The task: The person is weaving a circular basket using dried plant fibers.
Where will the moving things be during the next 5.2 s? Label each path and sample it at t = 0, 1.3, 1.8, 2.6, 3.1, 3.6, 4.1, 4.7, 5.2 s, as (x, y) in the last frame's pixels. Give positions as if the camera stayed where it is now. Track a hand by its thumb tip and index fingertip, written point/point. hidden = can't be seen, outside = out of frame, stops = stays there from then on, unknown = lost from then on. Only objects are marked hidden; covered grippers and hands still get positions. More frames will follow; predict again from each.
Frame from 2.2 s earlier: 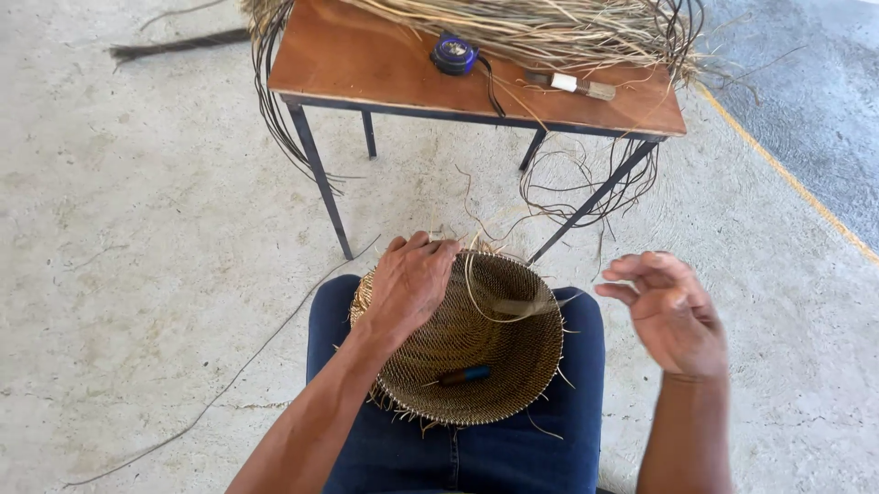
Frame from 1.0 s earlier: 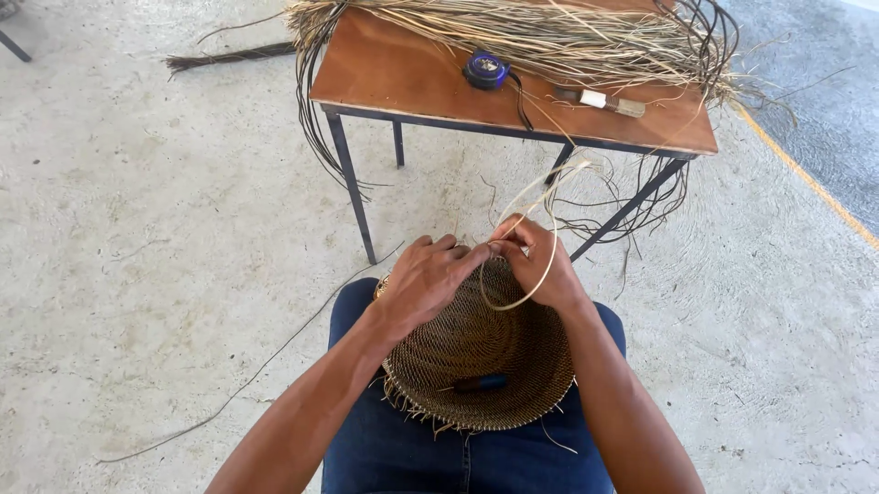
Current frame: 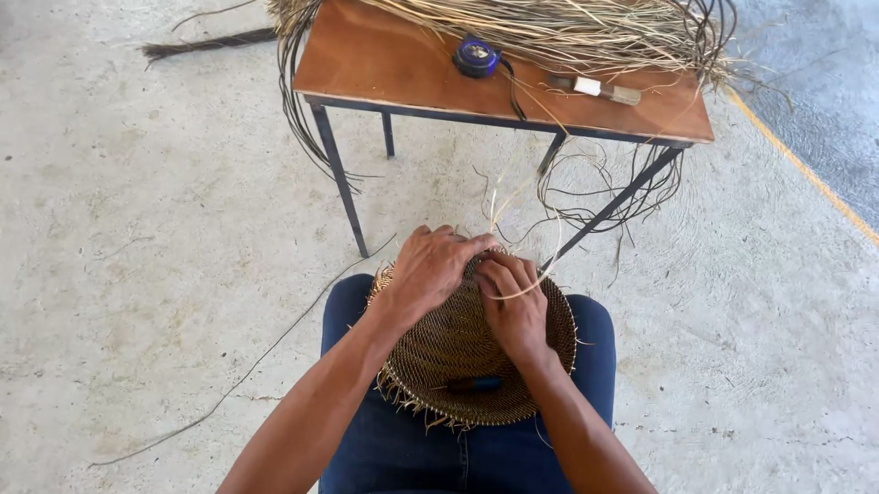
pale weaving fiber strand: (529, 288) (455, 414) (473, 373) (521, 237) (486, 276) (450, 363) (512, 321) (531, 337) (520, 335)
right hand: (483, 279)/(483, 263) (422, 453)/(411, 435) (522, 291)/(536, 263) (493, 271)/(503, 255) (468, 306)/(477, 299) (405, 449)/(397, 455) (519, 239)/(519, 226) (515, 245)/(515, 237) (501, 252)/(502, 244)

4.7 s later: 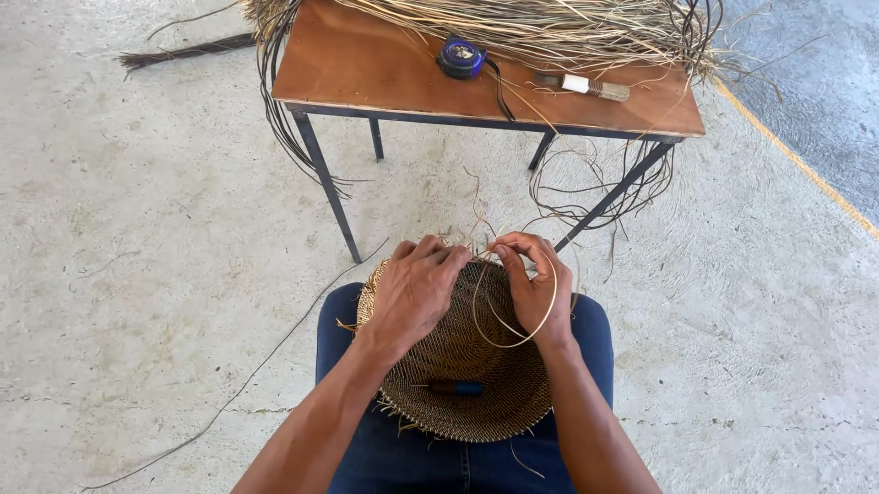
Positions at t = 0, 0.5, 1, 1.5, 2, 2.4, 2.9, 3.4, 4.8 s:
pale weaving fiber strand: (522, 342) (511, 340) (507, 312) (524, 294) (525, 279) (514, 269) (514, 285) (536, 307) (544, 262)
left hand: (456, 269)/(465, 253) (455, 268)/(464, 253) (448, 260)/(471, 240) (456, 258)/(478, 242) (459, 263)/(495, 251) (459, 262)/(493, 245) (457, 258)/(493, 241) (458, 271)/(491, 243) (456, 258)/(472, 245)
right hand: (501, 249)/(501, 241) (488, 256)/(489, 247) (507, 352)/(506, 344) (498, 264)/(498, 259) (500, 241)/(504, 239) (476, 291)/(475, 287) (474, 276)/(485, 268) (455, 304)/(455, 285) (493, 254)/(494, 249)

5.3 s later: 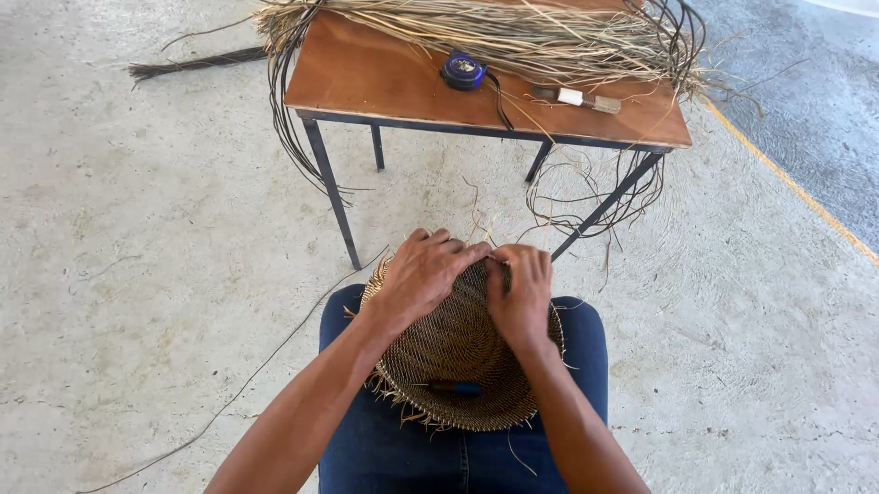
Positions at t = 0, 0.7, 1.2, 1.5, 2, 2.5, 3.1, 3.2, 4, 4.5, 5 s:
pale weaving fiber strand: (488, 236) (542, 320) (433, 358) (429, 336) (524, 381) (533, 386) (535, 373) (526, 360) (516, 316) (532, 317) (528, 266)
left hand: (457, 263)/(487, 246) (448, 254)/(461, 242) (447, 255)/(463, 241) (449, 270)/(458, 258) (442, 289)/(462, 266) (440, 289)/(461, 266) (443, 289)/(460, 268) (444, 290)/(460, 269) (458, 270)/(461, 259) (458, 271)/(471, 254) (452, 283)/(490, 260)
right hand: (494, 255)/(504, 251) (455, 297)/(466, 282) (408, 415)/(403, 423) (467, 256)/(461, 240) (504, 252)/(506, 241) (511, 251)/(513, 245) (499, 258)/(499, 253) (489, 260)/(489, 259) (563, 307)/(564, 294) (487, 289)/(498, 274) (493, 249)/(492, 246)

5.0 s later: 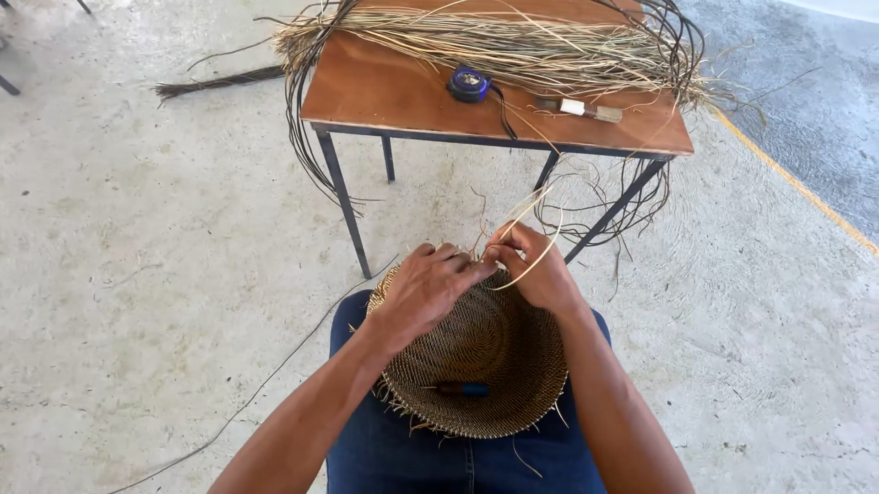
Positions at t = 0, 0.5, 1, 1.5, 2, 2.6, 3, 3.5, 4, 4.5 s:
pale weaving fiber strand: (530, 268) (523, 233) (503, 225) (519, 334) (559, 378) (480, 368) (555, 339) (533, 237) (483, 216) (486, 233)
left hand: (456, 284)/(492, 261) (457, 279)/(489, 262) (456, 280)/(485, 258) (454, 276)/(487, 259) (456, 282)/(485, 260) (450, 274)/(480, 259) (451, 273)/(467, 255) (458, 272)/(471, 259) (455, 273)/(485, 256) (454, 269)/(478, 248)
right hand: (496, 251)/(495, 248) (476, 294)/(478, 280) (470, 294)/(475, 282) (455, 348)/(458, 317) (460, 305)/(464, 291) (444, 427)/(443, 426) (483, 308)/(492, 283) (500, 255)/(491, 250) (481, 247)/(484, 239) (473, 280)/(478, 269)

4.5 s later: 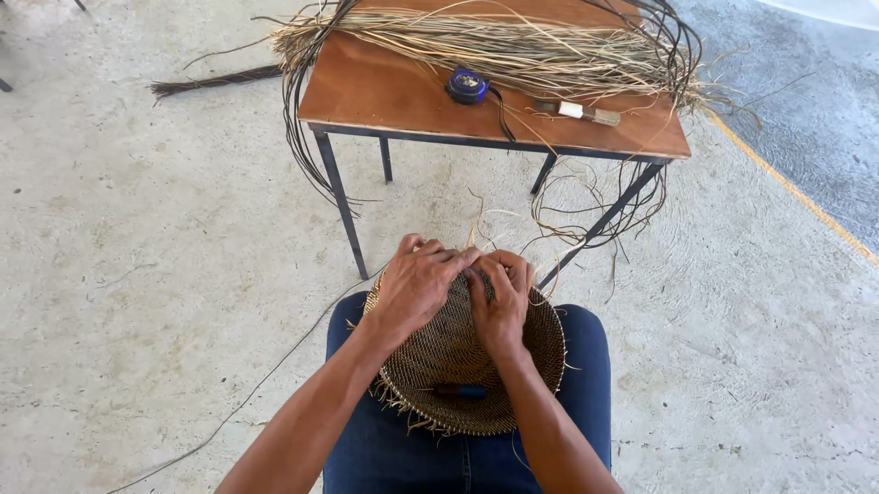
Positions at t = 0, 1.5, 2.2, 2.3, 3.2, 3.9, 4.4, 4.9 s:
pale weaving fiber strand: (483, 233) (500, 342) (513, 323) (506, 330) (513, 355) (507, 330) (505, 301) (473, 425)
left hand: (452, 269)/(476, 249) (450, 276)/(458, 260) (455, 274)/(460, 259) (456, 272)/(459, 257) (454, 267)/(463, 254) (460, 272)/(473, 259) (457, 278)/(484, 256) (450, 259)/(470, 249)
right hand: (470, 280)/(475, 269) (481, 255)/(481, 241) (475, 258)/(472, 256) (474, 261)/(471, 256) (461, 420)/(445, 403) (487, 245)/(489, 247) (460, 309)/(461, 293) (413, 470)/(420, 464)

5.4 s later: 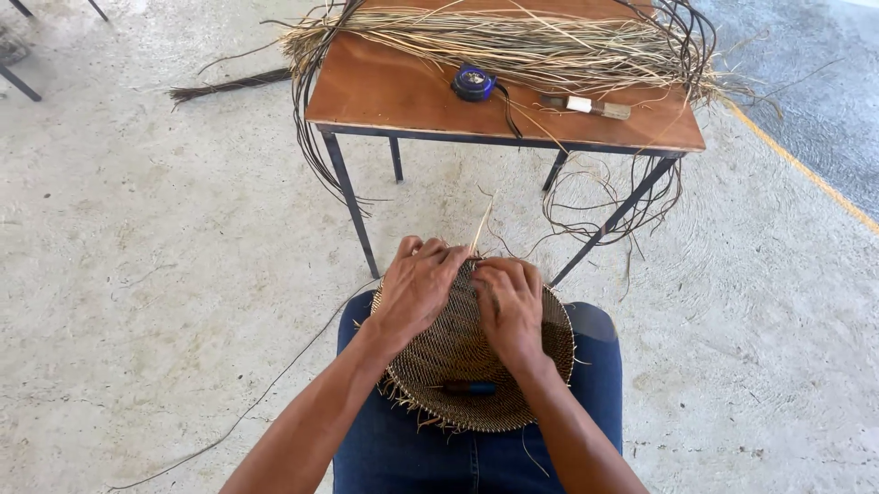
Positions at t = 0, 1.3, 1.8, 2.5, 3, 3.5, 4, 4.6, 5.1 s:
pale weaving fiber strand: (481, 231) (448, 378) (492, 313) (520, 345) (520, 344) (515, 341) (510, 286) (519, 262) (526, 302)
left hand: (451, 264)/(464, 248) (454, 266)/(480, 254) (450, 273)/(475, 256) (444, 279)/(461, 249) (447, 277)/(460, 254) (448, 274)/(460, 256) (456, 278)/(467, 261) (451, 272)/(466, 251) (455, 274)/(479, 256)
right hand: (477, 282)/(479, 271) (443, 406)/(433, 394) (477, 235)/(472, 229) (477, 257)/(477, 257) (474, 260)/(474, 258) (476, 259)/(477, 251) (466, 311)/(459, 302) (488, 277)/(492, 262) (488, 236)/(488, 239)

